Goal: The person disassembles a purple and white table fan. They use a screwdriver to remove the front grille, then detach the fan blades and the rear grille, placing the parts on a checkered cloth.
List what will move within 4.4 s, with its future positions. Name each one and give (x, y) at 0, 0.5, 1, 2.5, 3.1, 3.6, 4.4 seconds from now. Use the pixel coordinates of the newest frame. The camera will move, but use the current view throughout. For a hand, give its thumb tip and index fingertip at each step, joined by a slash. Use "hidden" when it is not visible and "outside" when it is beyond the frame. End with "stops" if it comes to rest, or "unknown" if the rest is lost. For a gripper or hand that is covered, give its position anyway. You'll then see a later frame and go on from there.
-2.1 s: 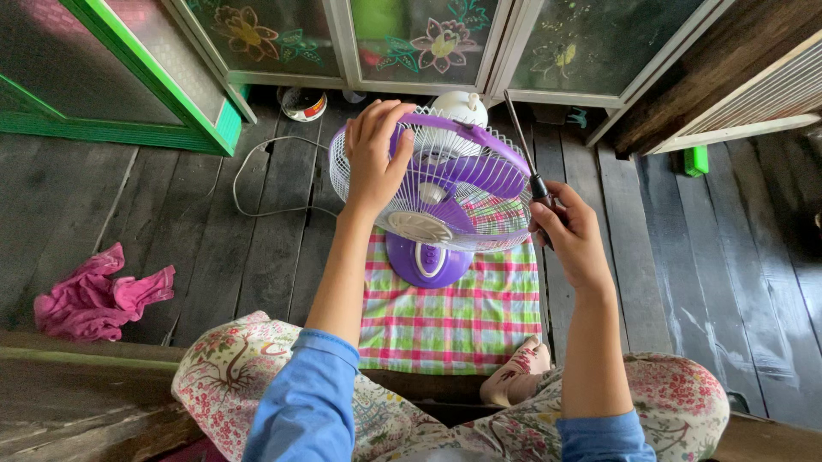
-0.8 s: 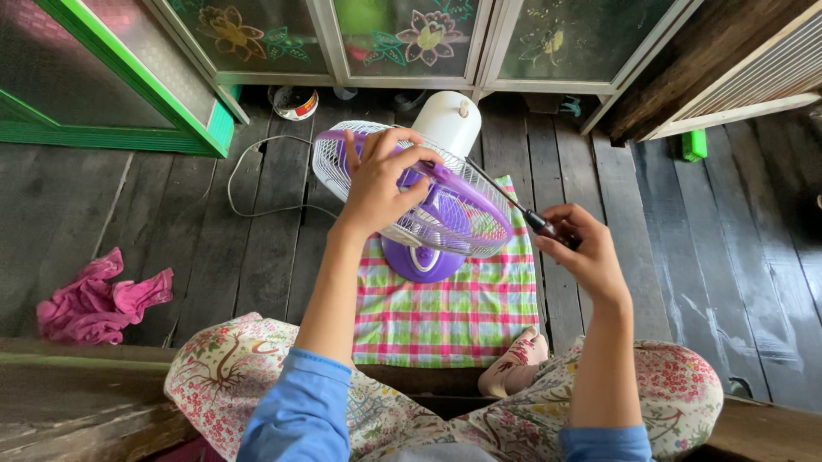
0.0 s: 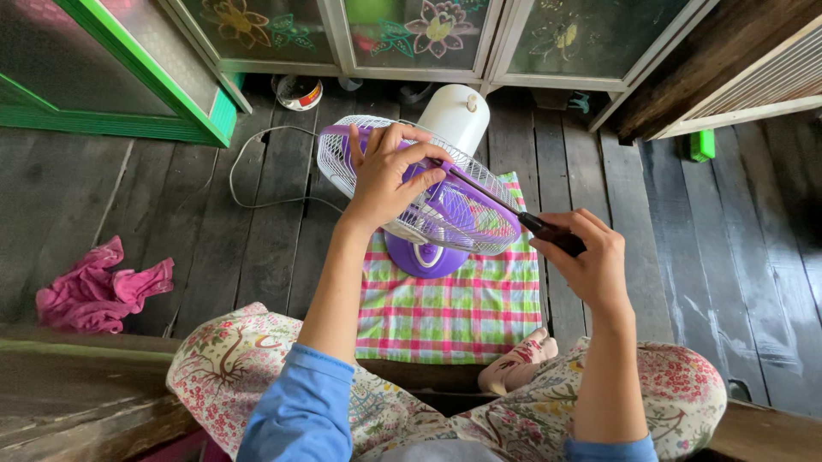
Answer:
right hand: (534, 239)/(542, 215) (538, 225)/(528, 246) (525, 238)/(538, 219) (545, 235)/(544, 249) (547, 232)/(537, 237) (551, 230)/(543, 240) (551, 227)/(547, 235)

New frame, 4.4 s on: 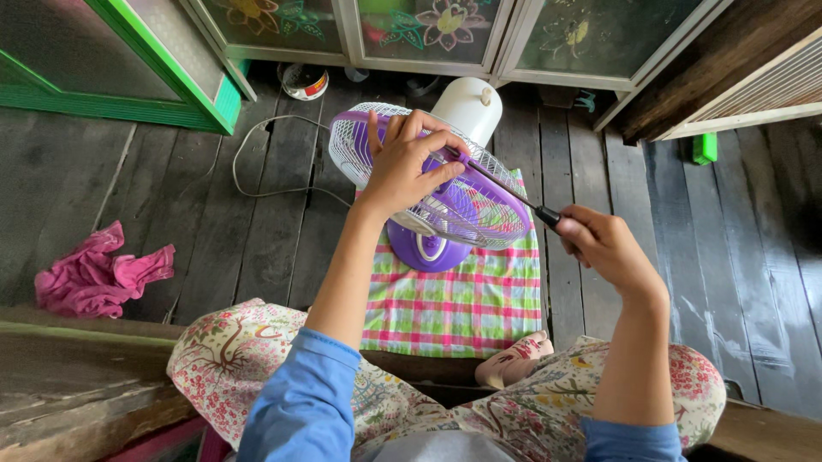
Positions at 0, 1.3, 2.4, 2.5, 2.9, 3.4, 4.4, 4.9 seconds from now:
right hand: (561, 223)/(556, 232) (574, 217)/(557, 224) (563, 221)/(555, 213) stops

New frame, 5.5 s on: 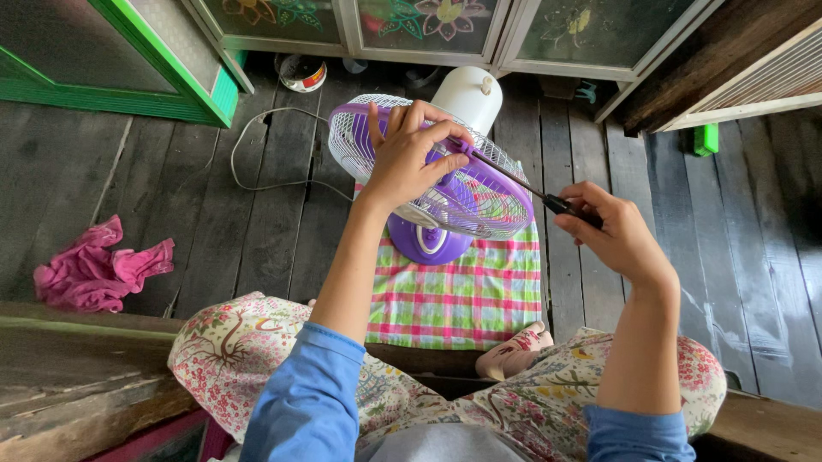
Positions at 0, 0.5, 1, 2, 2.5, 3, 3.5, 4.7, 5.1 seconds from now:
purple and white table fan: (439, 177) (440, 176) (439, 172) (441, 172) (442, 169) (442, 171) (444, 169) (444, 157) (444, 157)
black-handled screwdriver: (537, 194) (536, 195) (530, 158) (521, 150) (517, 147) (519, 146) (516, 144) (598, 165) (533, 243)
white wire front grille: (421, 208) (422, 207) (421, 205) (425, 204) (425, 195) (425, 196) (427, 193) (418, 205) (416, 235)
left hand: (469, 163)/(467, 146) (468, 163)/(466, 146) (462, 164)/(466, 138) (467, 159)/(475, 135) (456, 169)/(431, 158) (459, 179)/(432, 155) (449, 174)/(431, 143) (394, 193)/(366, 169) (370, 231)/(338, 215)
right hand: (557, 221)/(560, 202) (557, 213)/(559, 199) (514, 196)/(539, 179) (517, 184)/(524, 176) (516, 182)/(520, 176) (517, 179)/(522, 177) (513, 182)/(520, 172) (559, 175)/(572, 180) (524, 227)/(524, 237)

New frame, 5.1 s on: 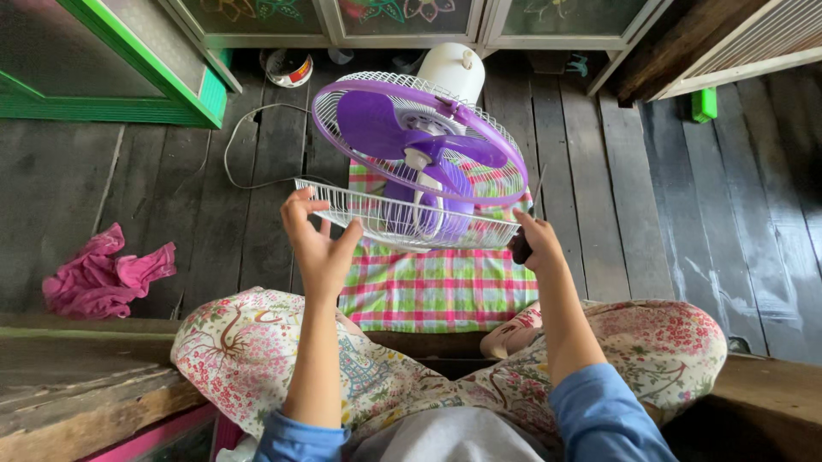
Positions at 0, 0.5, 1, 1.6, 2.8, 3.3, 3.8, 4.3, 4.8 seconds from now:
black-handled screwdriver: (527, 225) (576, 233) (693, 182) (698, 189) (644, 184) (484, 252) (469, 245) stops
white wire front grille: (406, 223) (464, 242) (565, 211) (590, 188) (592, 179) (609, 178) stops
left hand: (358, 221)/(325, 207) (414, 255)/(385, 229) (505, 230)/(495, 230) (532, 202)/(523, 181) (505, 232)/(502, 226) (391, 240)/(391, 236) (328, 172)/(304, 153) (328, 132)/(315, 113) (430, 131)/(434, 107)
right hand: (517, 209)/(518, 219) (549, 235)/(556, 243) (650, 215)/(659, 212) (653, 228)/(660, 223) (614, 217)/(623, 216) (473, 251)/(471, 251) (488, 243)/(487, 238) (550, 161)/(551, 148) (473, 154)/(482, 131)

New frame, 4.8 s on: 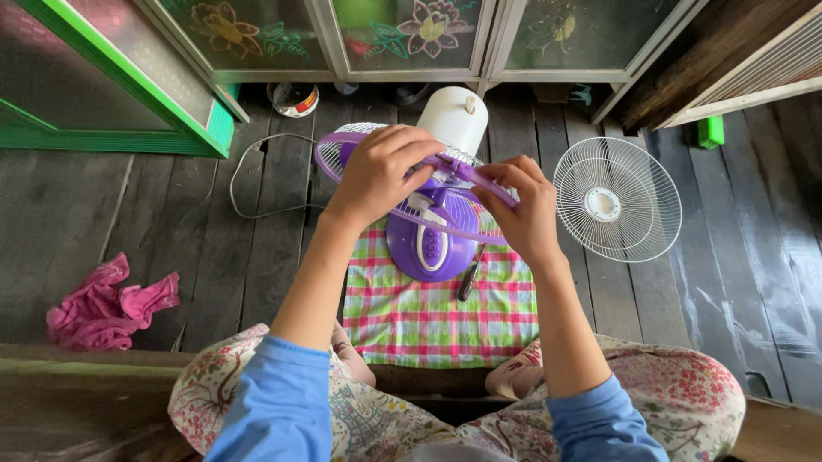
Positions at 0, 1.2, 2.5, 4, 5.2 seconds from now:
purple plastic rim ring: (421, 189) (420, 194) (416, 193) (419, 191) (458, 232)
left hand: (431, 170)/(436, 149) (434, 156)/(429, 153) (437, 172)/(438, 172) (400, 154)/(397, 158) (371, 217)/(371, 216)
right hand: (473, 191)/(481, 170) (476, 196)/(481, 178) (481, 204)/(486, 184) (489, 202)/(493, 189) (557, 223)/(561, 215)

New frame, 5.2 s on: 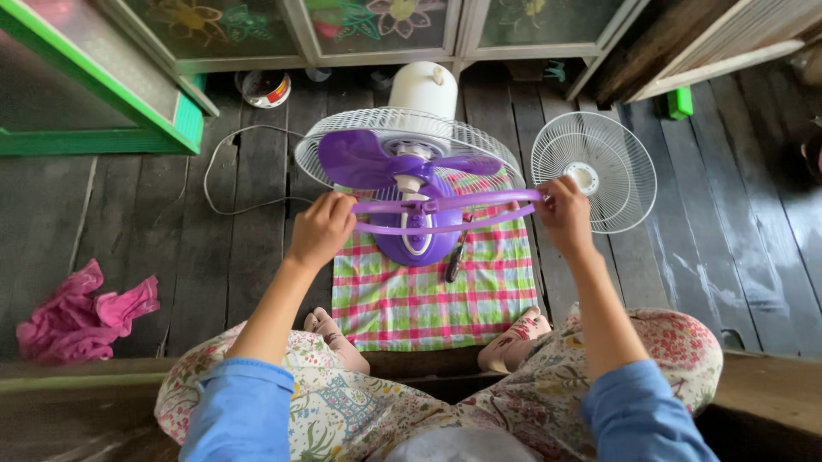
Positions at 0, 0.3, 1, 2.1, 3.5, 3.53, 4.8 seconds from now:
purple and white table fan: (414, 160) (414, 160) (414, 160) (414, 160) (388, 169) (388, 169) (352, 185)
purple plastic rim ring: (439, 213) (508, 207) (576, 211) (547, 172) (528, 180) stops
left hand: (351, 204)/(351, 203) (411, 232)/(411, 224) (482, 236)/(473, 227) (479, 230)/(473, 223) (277, 180)/(252, 154) (277, 178)/(257, 154) (238, 203)/(232, 187)
right hand: (536, 198)/(539, 190) (599, 183)/(597, 174) (648, 193)/(657, 195) (576, 233)/(581, 238) (485, 221)/(488, 194) (482, 220)/(491, 192) (459, 159)/(457, 149)

